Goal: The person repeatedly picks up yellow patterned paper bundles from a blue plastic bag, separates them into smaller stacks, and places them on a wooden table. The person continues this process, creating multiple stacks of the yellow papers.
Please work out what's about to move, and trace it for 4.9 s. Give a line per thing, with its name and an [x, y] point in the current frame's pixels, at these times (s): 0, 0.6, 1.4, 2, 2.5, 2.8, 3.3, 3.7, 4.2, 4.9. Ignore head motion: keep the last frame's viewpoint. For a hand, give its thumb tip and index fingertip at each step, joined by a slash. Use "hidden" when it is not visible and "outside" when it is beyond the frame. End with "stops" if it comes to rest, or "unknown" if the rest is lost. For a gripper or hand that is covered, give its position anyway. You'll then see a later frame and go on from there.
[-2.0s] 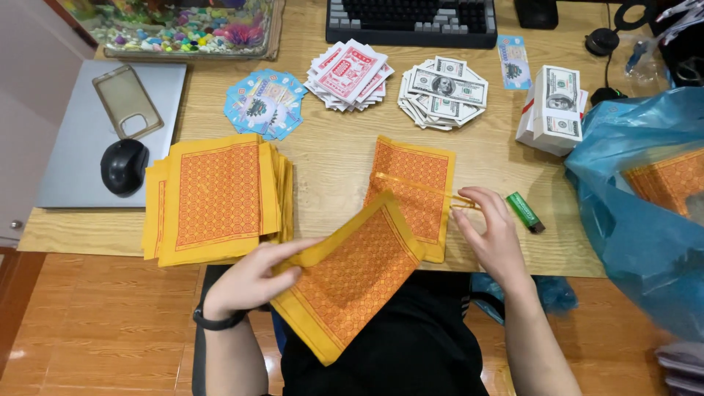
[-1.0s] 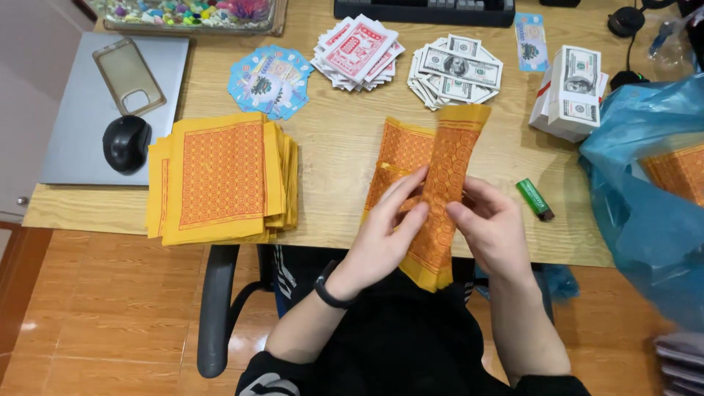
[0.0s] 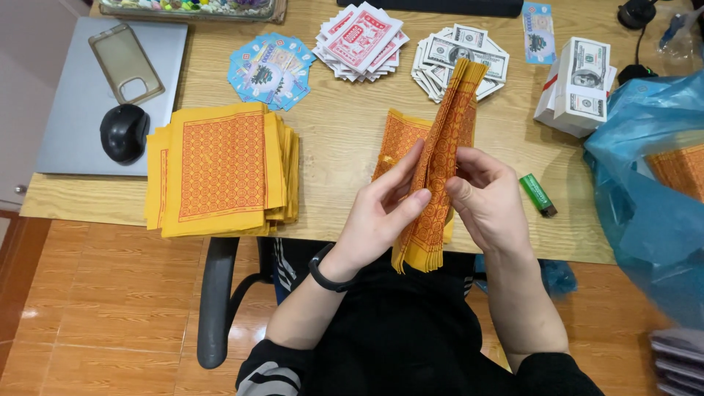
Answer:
yellow patterned paper stack: [439, 171] [439, 170] [418, 202] [448, 196] [426, 215] [380, 215] [335, 213] [210, 163] stops
thin yellow patterned paper stack: hidden hidden [322, 173] [199, 165] [208, 165] [208, 165] [208, 165] hidden hidden hidden
left hand: [428, 195]/[422, 143] [428, 199]/[422, 145] [292, 176]/[294, 152] [178, 184]/[181, 169] [279, 236]/[308, 250] [345, 229]/[344, 204] [304, 223]/[297, 206] [186, 144]/[182, 148] [190, 144]/[182, 139] [399, 220]/[395, 191]
right hand: [439, 176]/[445, 148] [440, 178]/[444, 148] [441, 193]/[444, 183] [477, 190]/[479, 178] [433, 198]/[438, 181] [387, 228]/[391, 215] [389, 226]/[391, 216] [418, 208]/[411, 186] [419, 197]/[413, 176] [440, 216]/[438, 205]

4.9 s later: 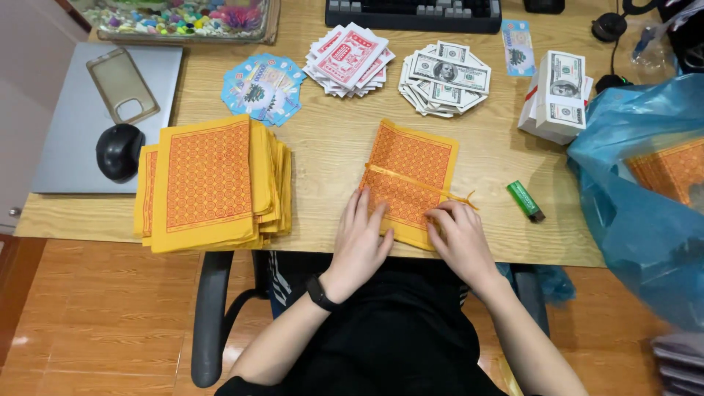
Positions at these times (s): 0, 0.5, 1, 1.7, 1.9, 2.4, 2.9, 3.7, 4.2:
yellow patterned paper bundle: [408, 184] [411, 183] [414, 183] [419, 189] [416, 182] [409, 169] [408, 168] [409, 180] [435, 193]
yellow ribbon loop: [418, 185] [418, 185] [418, 185] [433, 176] [430, 167] [410, 149] [409, 145] [404, 157] [448, 141]
left hand: [389, 232]/[384, 203] [374, 198]/[362, 171] [375, 185]/[375, 165] [412, 208]/[402, 185] [406, 198]/[401, 179] [408, 197]/[397, 169] [406, 199]/[397, 173] [404, 193]/[393, 171] [382, 215]/[408, 181]
right hand: [429, 227]/[427, 216] [430, 223]/[428, 217] [432, 217]/[429, 215] [409, 188]/[414, 184] [413, 182]/[415, 179] [410, 174]/[409, 172] [408, 173]/[407, 170] [406, 183]/[409, 176] [452, 171]/[464, 129]

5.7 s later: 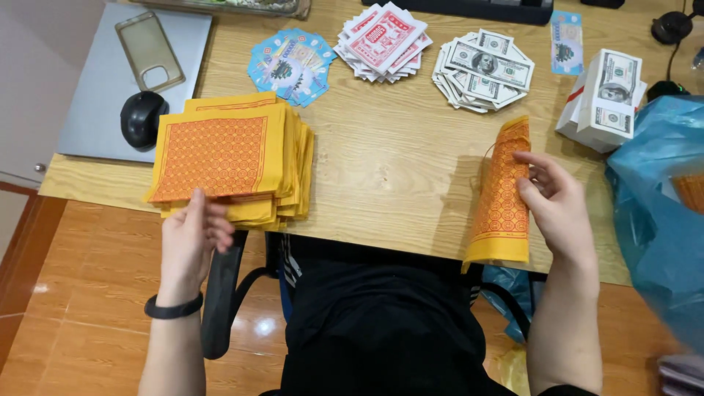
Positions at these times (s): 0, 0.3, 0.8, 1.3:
yellow patterned paper bundle: [503, 196] [472, 202] [427, 215] [359, 221]
yellow ribbon loop: [487, 157] [467, 153] [434, 145] [493, 154]
left hand: [199, 191]/[227, 214] [342, 217]/[363, 236] [423, 211]/[428, 182] [318, 217]/[334, 186]
right hand: [520, 181]/[512, 157] [483, 192]/[492, 146] [440, 194]/[452, 152] [464, 177]/[471, 150]

